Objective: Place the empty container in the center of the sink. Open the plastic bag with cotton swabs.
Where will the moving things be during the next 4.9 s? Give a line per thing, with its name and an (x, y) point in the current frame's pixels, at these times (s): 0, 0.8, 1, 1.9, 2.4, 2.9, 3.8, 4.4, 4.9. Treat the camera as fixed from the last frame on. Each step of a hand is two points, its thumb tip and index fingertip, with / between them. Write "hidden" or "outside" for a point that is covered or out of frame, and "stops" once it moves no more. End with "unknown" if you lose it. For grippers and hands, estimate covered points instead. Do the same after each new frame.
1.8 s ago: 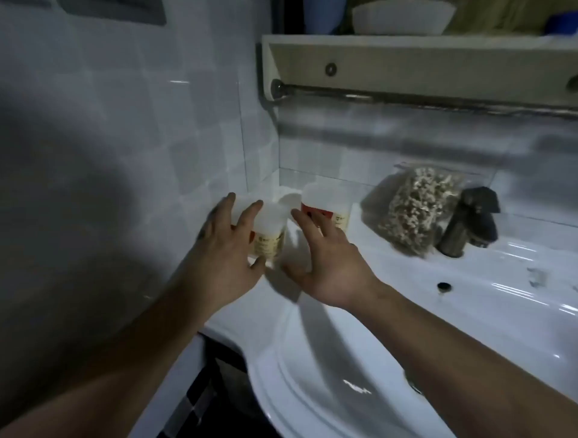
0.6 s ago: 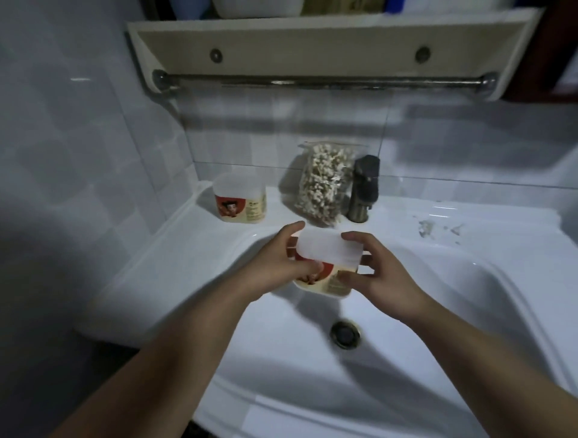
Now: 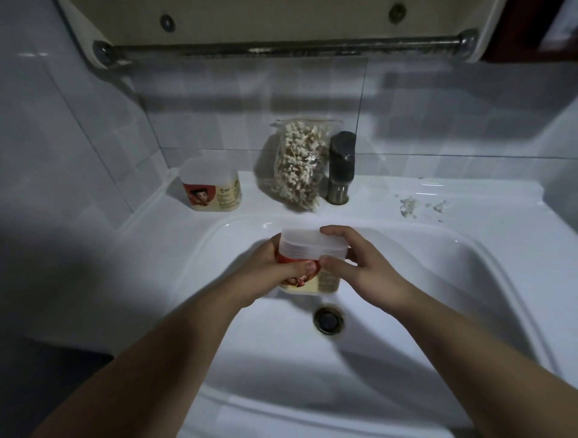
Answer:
translucent plastic container with red and yellow label: (311, 261) (320, 280) (314, 291) (316, 315) stops
clear plastic bag of cotton swabs: (302, 164) (302, 164) (302, 164) (302, 164) (302, 162) (295, 161) (351, 232) (376, 275) (372, 281)
left hand: (310, 270)/(308, 247) (313, 312)/(315, 245) (314, 313)/(311, 262) (289, 249)/(284, 224) (297, 178)/(279, 149) (291, 185)/(286, 165) (320, 227)/(329, 224) (344, 254)/(347, 259) (341, 269)/(345, 273)
right hand: (321, 257)/(321, 232) (355, 234)/(343, 265) (340, 246)/(332, 270) (338, 231)/(347, 215) (292, 211)/(294, 177) (276, 210)/(292, 185) (340, 259)/(367, 229) (379, 306)/(388, 261) (378, 307)/(375, 263)

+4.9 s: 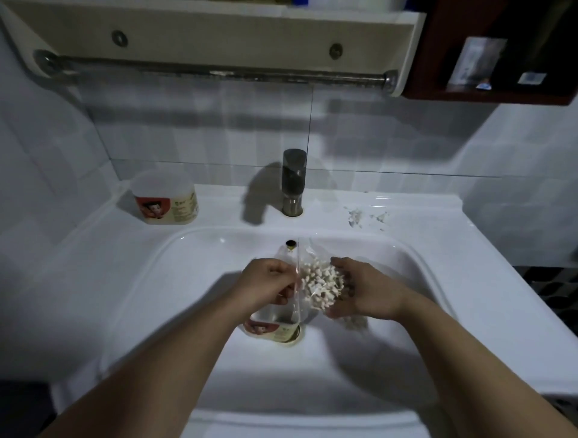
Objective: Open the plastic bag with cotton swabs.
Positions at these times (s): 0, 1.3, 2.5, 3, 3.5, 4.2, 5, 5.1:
clear plastic bag of cotton swabs: (323, 287) (326, 305) (336, 310) (323, 298) (322, 299) (317, 306) stops
left hand: (295, 277)/(298, 281) (302, 283)/(303, 282) (311, 279)/(317, 282) (293, 263)/(299, 270) (295, 270)/(296, 264) (294, 265)/(300, 258) (288, 260)/(301, 250) (287, 256)/(299, 247)
right hand: (327, 311)/(325, 270) (322, 286)/(317, 283) (325, 269)/(326, 277) (342, 253)/(345, 266) (345, 263)/(353, 274) (322, 279)/(306, 275) (295, 274)/(302, 270) (301, 272)/(303, 270)

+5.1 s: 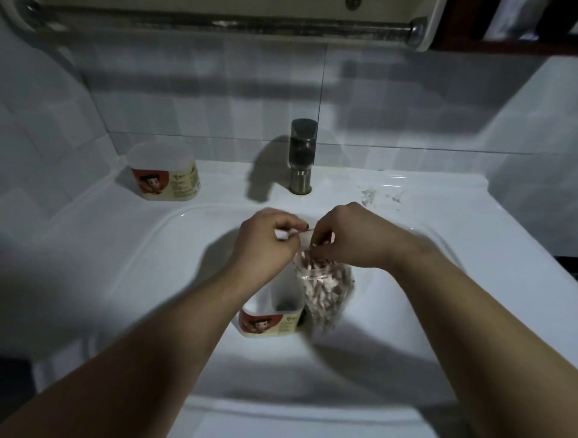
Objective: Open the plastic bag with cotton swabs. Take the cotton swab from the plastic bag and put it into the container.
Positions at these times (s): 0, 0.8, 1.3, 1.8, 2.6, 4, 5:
bunch of cotton swabs: hidden (332, 229) (331, 214) (328, 215) (297, 221) (287, 206) (299, 209)
left hand: (294, 234)/(308, 223) (315, 231)/(326, 221) (312, 217)/(329, 211) (323, 215)/(333, 215) (294, 207)/(308, 211) (298, 198)/(308, 215) (307, 208)/(322, 213)
right hand: (310, 251)/(312, 250) (333, 207)/(336, 208) (341, 190)/(342, 192) (326, 204)/(327, 205) (306, 247)/(305, 230) (305, 229)/(312, 245) (317, 210)/(314, 212)

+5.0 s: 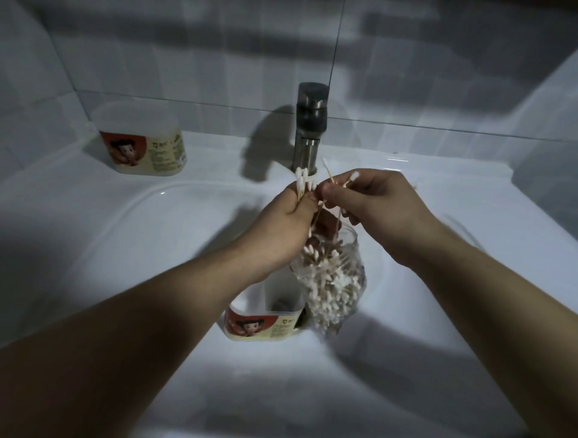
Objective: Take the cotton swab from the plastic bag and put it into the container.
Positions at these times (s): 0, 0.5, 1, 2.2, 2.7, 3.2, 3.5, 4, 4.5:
bunch of cotton swabs: (305, 187) (295, 187) (286, 175) (304, 188) (301, 187) (299, 187) (307, 187) (302, 185) (300, 196)
left hand: (315, 187)/(334, 194) (295, 189)/(314, 194) (293, 179)/(312, 180) (310, 189)/(329, 203) (311, 188)/(327, 203) (309, 185)/(326, 188) (316, 193)/(326, 214) (318, 190)/(331, 205) (323, 203)/(340, 201)
right hand: (329, 188)/(324, 191) (330, 192)/(330, 199) (315, 222)/(311, 226) (334, 216)/(325, 210) (350, 177)/(346, 172) (335, 197)/(327, 197) (331, 189)/(331, 181) (336, 205)/(313, 165) (304, 250)/(301, 168)

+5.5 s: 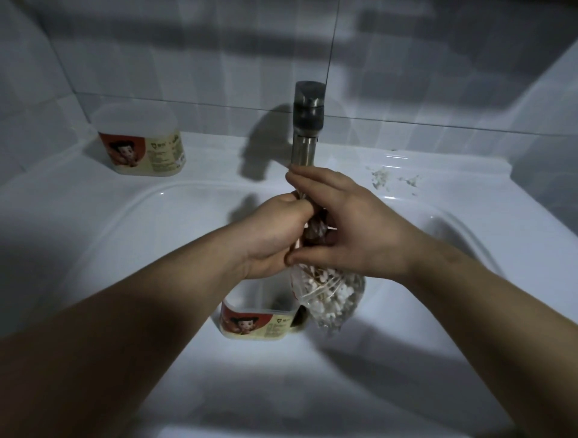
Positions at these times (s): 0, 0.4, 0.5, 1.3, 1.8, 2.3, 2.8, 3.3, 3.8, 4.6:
clear plastic bag of cotton swabs: (329, 294) (328, 293) (328, 292) (330, 291) (327, 296) (331, 287) (325, 287) (326, 288) (325, 284) (325, 281)
bunch of cotton swabs: (302, 200) (302, 200) (302, 195) (286, 178) (284, 172) (290, 177) (295, 184) (296, 186) (299, 189) (307, 185)
left hand: (320, 211)/(339, 205) (324, 205)/(333, 212) (321, 203)/(328, 210) (300, 183)/(310, 188) (297, 177)/(311, 185) (299, 176)/(311, 191) (302, 185)/(315, 198) (303, 186)/(316, 200) (310, 186)/(320, 206) (317, 185)/(334, 193)
right hand: (292, 258)/(290, 176) (301, 250)/(293, 179) (300, 243)/(293, 175) (311, 259)/(300, 247) (296, 268)/(293, 261) (307, 234)/(319, 245) (312, 239)/(313, 231) (318, 247)/(315, 235) (323, 213)/(323, 209) (336, 196)/(338, 186)

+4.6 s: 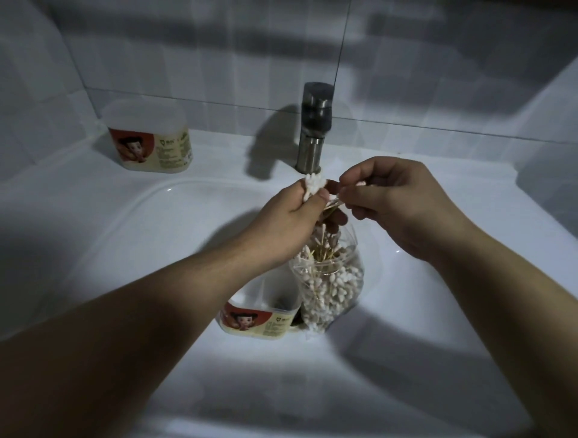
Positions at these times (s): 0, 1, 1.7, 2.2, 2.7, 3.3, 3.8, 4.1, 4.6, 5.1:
clear plastic bag of cotton swabs: (329, 281) (328, 280) (328, 280) (329, 281) (329, 285) (327, 294) (328, 289) (326, 281) stops
bunch of cotton swabs: (313, 185) (304, 180) (313, 188) (316, 188) (308, 187) (293, 174) (295, 174) (297, 177) (304, 186) (309, 189)
left hand: (324, 186)/(340, 194) (314, 176)/(325, 192) (320, 188)/(335, 201) (326, 192)/(335, 206) (322, 187)/(333, 200) (302, 175)/(319, 176) (301, 175)/(318, 179) (301, 175)/(317, 182) (312, 182)/(325, 188) (318, 187)/(332, 195)
right hand: (342, 197)/(344, 187) (346, 195)/(347, 186) (365, 167)/(367, 155) (337, 182)/(330, 172) (338, 200)/(314, 164) (304, 255)/(319, 258) (313, 238)/(323, 245) (320, 209)/(330, 219) (323, 196)/(335, 202) (336, 194)/(338, 185)

